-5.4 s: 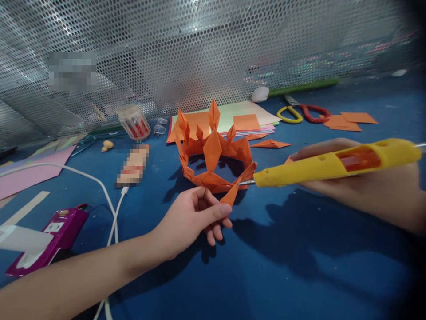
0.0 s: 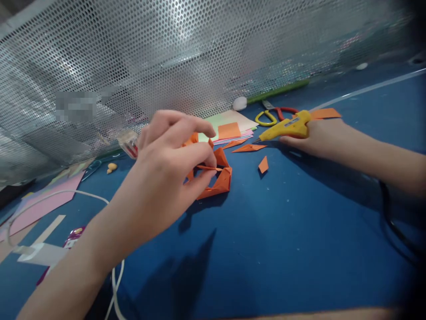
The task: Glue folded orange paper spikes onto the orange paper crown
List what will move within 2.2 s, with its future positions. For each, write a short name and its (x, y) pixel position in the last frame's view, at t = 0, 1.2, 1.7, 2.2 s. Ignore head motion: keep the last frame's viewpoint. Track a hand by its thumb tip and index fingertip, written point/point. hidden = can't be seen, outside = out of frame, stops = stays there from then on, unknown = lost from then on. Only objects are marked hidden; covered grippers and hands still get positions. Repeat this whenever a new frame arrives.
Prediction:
orange paper crown: (212, 173) hidden hidden (202, 169)
folded orange paper spike: (208, 168) hidden hidden (156, 159)

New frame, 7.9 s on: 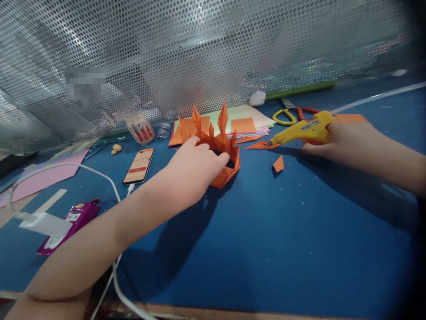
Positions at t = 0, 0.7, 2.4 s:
folded orange paper spike: (262, 146) (262, 146) (284, 211)
left hand: (201, 171)/(215, 171) (221, 176)/(221, 177) (262, 208)/(258, 212)

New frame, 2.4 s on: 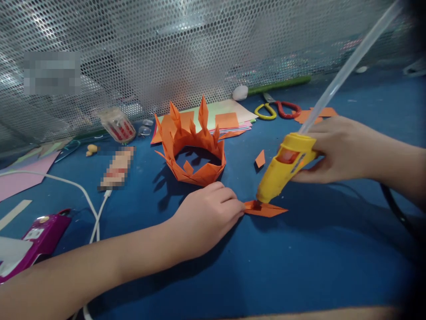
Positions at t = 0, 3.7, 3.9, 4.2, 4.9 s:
left hand: (242, 209)/(240, 213) (240, 209)/(251, 210) (246, 211)/(245, 215) (250, 206)/(248, 213) (249, 216)/(253, 216)

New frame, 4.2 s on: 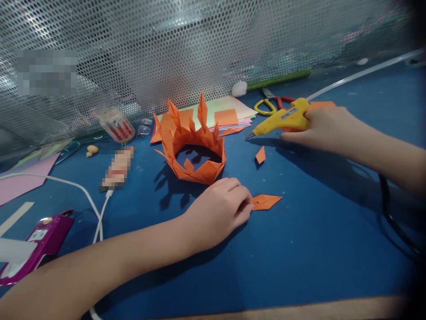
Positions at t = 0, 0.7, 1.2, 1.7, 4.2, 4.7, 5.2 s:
yellow hot glue gun: (285, 119) (283, 120) (282, 119) (283, 119) (313, 139) (306, 135) (318, 136)
folded orange paper spike: (263, 203) (266, 202) (264, 202) (263, 203) (203, 141) (207, 146) (206, 145)
left hand: (251, 202)/(249, 209) (250, 212)/(254, 213) (252, 248)/(261, 215) (263, 243)/(275, 222) (205, 147)/(196, 155) (209, 151)/(195, 161) (208, 150)/(193, 160)
right hand: (279, 137)/(301, 132) (274, 138)/(297, 133) (275, 137)/(298, 132) (275, 137)/(298, 132) (272, 154)/(273, 141) (270, 151)/(276, 147) (270, 151)/(274, 143)

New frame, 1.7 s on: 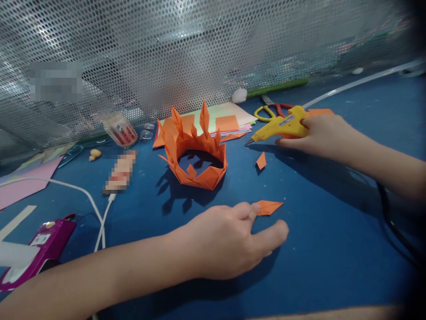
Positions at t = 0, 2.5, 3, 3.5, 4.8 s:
yellow hot glue gun: (284, 125) (313, 146) (306, 142) (318, 144) (311, 147)
folded orange paper spike: (266, 208) (208, 147) (211, 152) (211, 151) (219, 157)
left hand: (266, 248)/(278, 227) (209, 152)/(201, 160) (214, 156)/(201, 167) (212, 156)/(199, 166) (223, 161)/(208, 172)
right hand: (276, 142)/(298, 138) (275, 160)/(274, 147) (272, 156)/(277, 153) (272, 157)/(276, 149) (271, 158)/(276, 155)

